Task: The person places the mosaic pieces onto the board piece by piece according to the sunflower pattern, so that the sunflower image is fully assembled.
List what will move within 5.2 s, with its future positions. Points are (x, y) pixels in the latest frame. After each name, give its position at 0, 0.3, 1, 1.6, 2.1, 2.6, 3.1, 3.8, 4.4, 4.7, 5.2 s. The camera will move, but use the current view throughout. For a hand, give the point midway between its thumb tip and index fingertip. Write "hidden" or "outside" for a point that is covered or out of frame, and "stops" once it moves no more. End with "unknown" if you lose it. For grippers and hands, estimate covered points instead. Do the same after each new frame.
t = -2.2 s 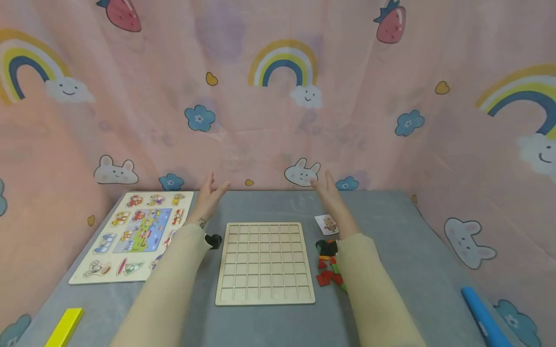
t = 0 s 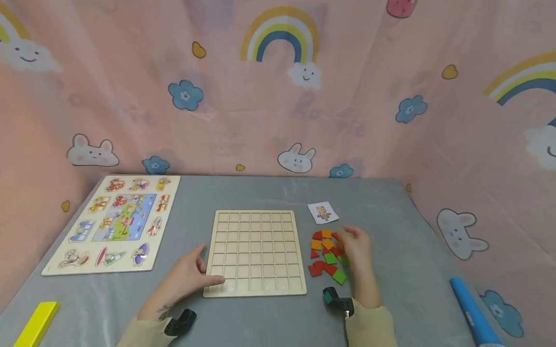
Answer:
orange square tile: hidden (342, 236) (343, 238) (312, 221) (259, 226) stops
red triangle tile: (335, 235) (335, 235) (335, 235) (335, 235) (335, 235) (335, 235) hidden hidden (250, 221) (243, 226) (243, 226)
left hand: (224, 258) (226, 268) stops
right hand: (349, 229) (353, 238) (354, 238) (321, 219) (268, 221) (265, 224) (323, 218) (339, 232) (260, 218) (254, 223) (254, 222)

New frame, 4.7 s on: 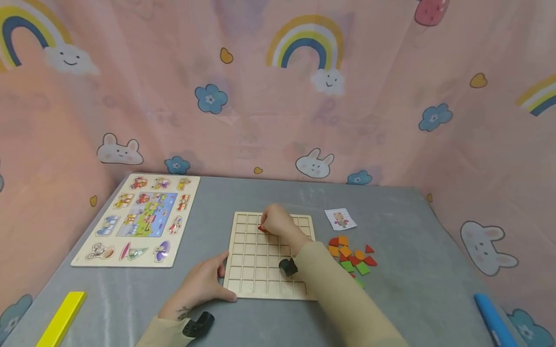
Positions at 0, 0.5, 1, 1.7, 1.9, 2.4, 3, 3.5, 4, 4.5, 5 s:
red triangle tile: (369, 249) (369, 249) (368, 247) (366, 245) (365, 245) (295, 225) (282, 231) stops
right hand: (271, 226) (271, 225) (332, 207) (375, 250) (370, 245) (303, 223) (289, 228) (289, 229) (302, 219) (365, 248) (364, 250)

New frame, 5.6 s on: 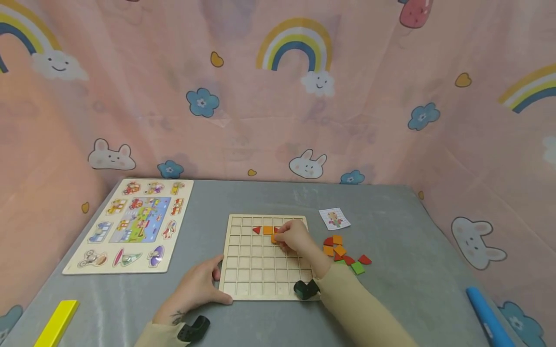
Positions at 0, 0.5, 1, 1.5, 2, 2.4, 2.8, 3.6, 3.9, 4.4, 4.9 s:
orange square tile: (337, 240) (337, 240) (337, 240) (336, 239) (315, 222) (259, 235) (256, 239) stops
right hand: (283, 236) (277, 238) (299, 221) (345, 239) (322, 224) (269, 233) (264, 237) (306, 213) (341, 232) (347, 254) (344, 250)

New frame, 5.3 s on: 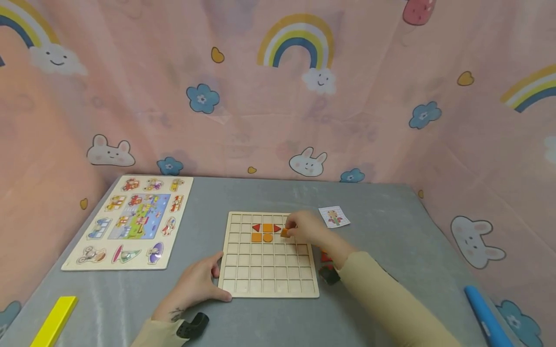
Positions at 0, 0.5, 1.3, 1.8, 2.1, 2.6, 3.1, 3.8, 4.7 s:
orange square tile: (327, 248) (327, 248) (327, 248) (326, 246) (321, 239) (270, 247) stops
right hand: (296, 232) (287, 234) (327, 231) (335, 249) (328, 241) (277, 244) (277, 246) (319, 225) (327, 252)

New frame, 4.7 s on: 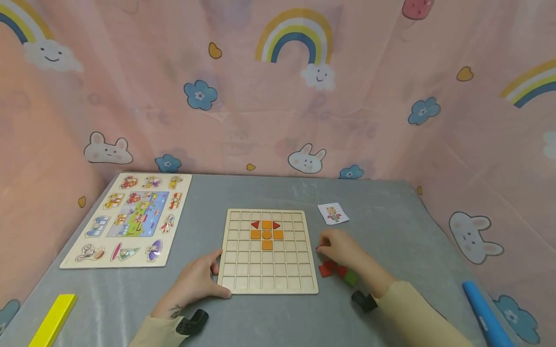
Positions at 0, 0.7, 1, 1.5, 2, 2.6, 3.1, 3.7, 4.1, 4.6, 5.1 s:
red triangle tile: (321, 251) (283, 235) (277, 244) stops
red triangle tile: (336, 253) (336, 253) (336, 253) (336, 253) (336, 253) (336, 253) (335, 254) (289, 229) (255, 240) (256, 245) (257, 246)
right hand: (326, 248) (290, 234) (285, 242) (286, 242) (286, 243) (323, 224) (344, 255) (295, 232) (263, 242) (263, 243) (285, 219)

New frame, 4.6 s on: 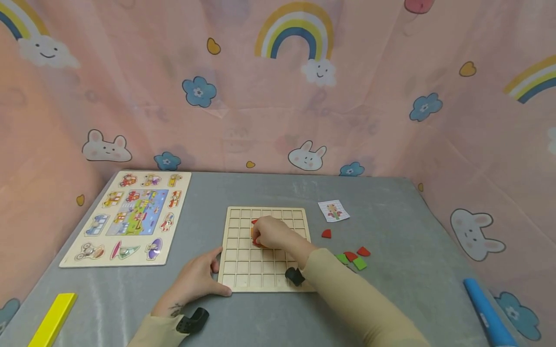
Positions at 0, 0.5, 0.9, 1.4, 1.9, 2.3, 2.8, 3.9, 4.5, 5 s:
green square tile: (360, 263) (360, 263) (360, 263) (360, 263) (326, 248) (273, 255) (267, 254) stops
green square tile: (342, 258) (342, 258) (342, 258) (342, 258) (342, 258) (342, 258) (342, 258) (342, 261) (280, 262) (268, 266)
right hand: (263, 241) (285, 218) (349, 236) (368, 264) (333, 244) (283, 250) (280, 249) (349, 261) (290, 257) (277, 263)

